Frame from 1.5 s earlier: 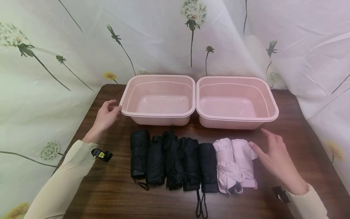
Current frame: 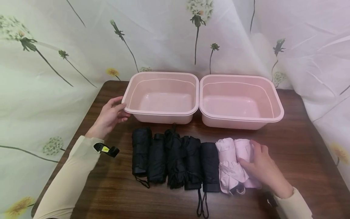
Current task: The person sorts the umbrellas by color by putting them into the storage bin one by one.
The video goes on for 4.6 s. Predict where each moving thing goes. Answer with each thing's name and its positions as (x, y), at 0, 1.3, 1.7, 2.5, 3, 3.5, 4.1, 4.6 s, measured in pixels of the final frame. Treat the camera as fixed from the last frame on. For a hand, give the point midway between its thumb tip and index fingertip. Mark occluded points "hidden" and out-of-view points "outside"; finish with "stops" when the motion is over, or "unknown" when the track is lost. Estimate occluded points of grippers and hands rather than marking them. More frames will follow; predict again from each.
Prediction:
pink folded umbrella: (246, 162) (250, 160) (260, 157) (264, 132) (259, 116) (245, 101) (233, 92) (228, 91)
right hand: (238, 149) (242, 151) (249, 146) (261, 127) (257, 111) (241, 98) (227, 91) (222, 89)

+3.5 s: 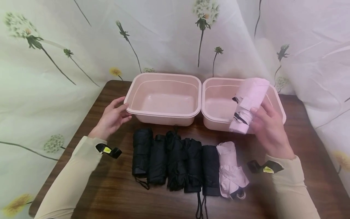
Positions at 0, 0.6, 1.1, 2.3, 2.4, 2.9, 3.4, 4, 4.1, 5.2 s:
pink folded umbrella: (249, 105) (237, 95) (231, 95) (229, 94) (228, 95) (223, 106) stops
right hand: (244, 102) (230, 94) (225, 92) (225, 92) (224, 93) (232, 96) (245, 102) (259, 118) (258, 120) (222, 150)

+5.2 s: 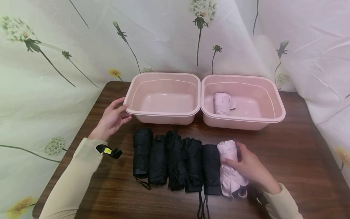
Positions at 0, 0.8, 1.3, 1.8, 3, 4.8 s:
pink folded umbrella: (231, 168) (231, 169) (231, 169) (232, 169) (244, 157) (261, 130)
right hand: (222, 150) (222, 151) (222, 151) (223, 151) (235, 140) (257, 124)

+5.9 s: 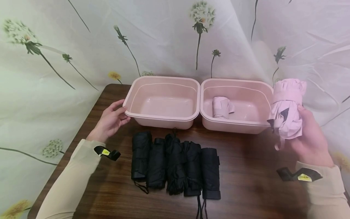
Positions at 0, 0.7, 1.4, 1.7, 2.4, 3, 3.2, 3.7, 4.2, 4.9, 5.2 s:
pink folded umbrella: (287, 109) (287, 101) (282, 97) (279, 97) (250, 109) stops
right hand: (284, 104) (284, 100) (279, 94) (277, 94) (274, 99) (276, 101) (277, 102) (263, 114) (229, 131) (204, 153) (201, 155)

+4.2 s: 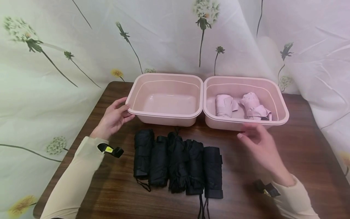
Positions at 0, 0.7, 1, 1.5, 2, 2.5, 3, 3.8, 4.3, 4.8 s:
black folded umbrella: (213, 172) (213, 172) (213, 172) (217, 170) (223, 166) (222, 165) (222, 166) (226, 158) (229, 149) (239, 137)
right hand: (233, 130) (207, 152) (203, 154) (207, 154) (215, 152) (213, 157) (214, 156) (218, 148) (220, 141) (229, 131)

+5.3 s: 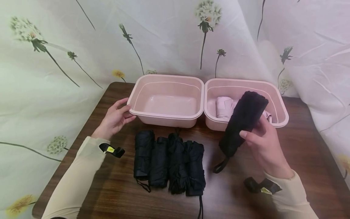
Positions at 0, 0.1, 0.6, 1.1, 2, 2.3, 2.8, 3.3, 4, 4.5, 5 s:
black folded umbrella: (243, 123) (243, 119) (238, 107) (224, 102) (203, 94) (201, 92) (200, 90) (182, 104) stops
right hand: (234, 118) (235, 115) (232, 102) (220, 99) (198, 91) (196, 88) (196, 87) (202, 91) (214, 102) (210, 119) (194, 141)

